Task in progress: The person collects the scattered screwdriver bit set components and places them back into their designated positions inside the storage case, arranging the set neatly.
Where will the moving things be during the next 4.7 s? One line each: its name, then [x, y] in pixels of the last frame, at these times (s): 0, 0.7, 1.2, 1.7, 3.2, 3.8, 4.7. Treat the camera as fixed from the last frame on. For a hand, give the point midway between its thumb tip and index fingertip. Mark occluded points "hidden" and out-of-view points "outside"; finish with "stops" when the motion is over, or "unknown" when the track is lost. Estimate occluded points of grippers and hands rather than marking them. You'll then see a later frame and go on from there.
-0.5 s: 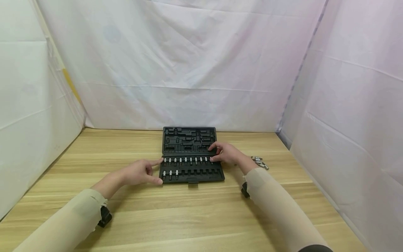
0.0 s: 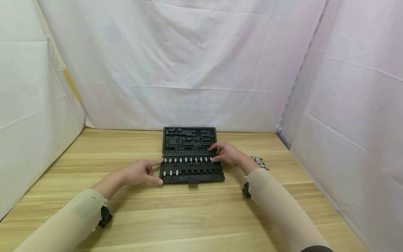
silver screwdriver bit socket: hidden [236, 163] [236, 163] [236, 163] [226, 151] [219, 153] [216, 159]
right hand: [211, 155] [226, 157] [238, 163] [237, 164] [227, 152] [220, 154] [216, 159]

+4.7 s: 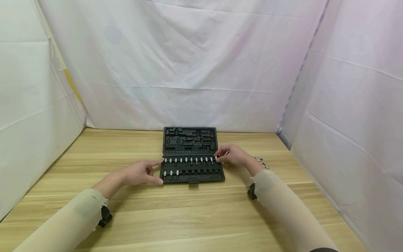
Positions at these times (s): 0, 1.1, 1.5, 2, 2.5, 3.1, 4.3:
right hand: [216, 159] [216, 157] [217, 157] [228, 153] [253, 158] [270, 167] [271, 170]

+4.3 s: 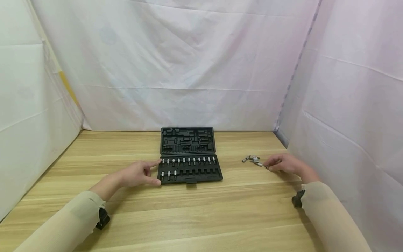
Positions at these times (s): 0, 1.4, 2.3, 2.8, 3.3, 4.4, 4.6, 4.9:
silver screwdriver bit socket: [266, 167] [217, 153] [182, 169] [181, 172] stops
right hand: [268, 168] [216, 154] [181, 170] [180, 173] [178, 170] stops

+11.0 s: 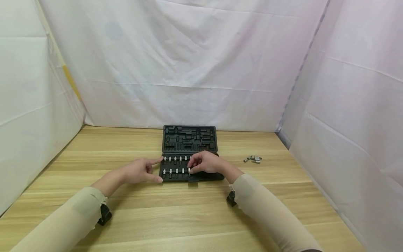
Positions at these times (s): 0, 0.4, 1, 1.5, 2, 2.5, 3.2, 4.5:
silver screwdriver bit socket: [246, 160] [246, 160] [246, 160] [246, 160] [246, 160] [246, 160] [245, 161] [214, 156]
right hand: [188, 171] [186, 169] [186, 169] [188, 168] [217, 159] [245, 156] [245, 162] [214, 157]

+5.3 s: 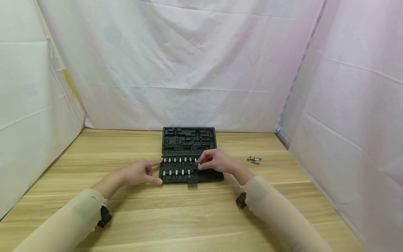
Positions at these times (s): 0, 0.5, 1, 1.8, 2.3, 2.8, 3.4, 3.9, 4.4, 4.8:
silver screwdriver bit socket: [199, 166] [195, 169] [195, 172] stops
right hand: [198, 167] [194, 170] [194, 171] [192, 170] [192, 170] [195, 169] [233, 160] [258, 163] [259, 166] [257, 166]

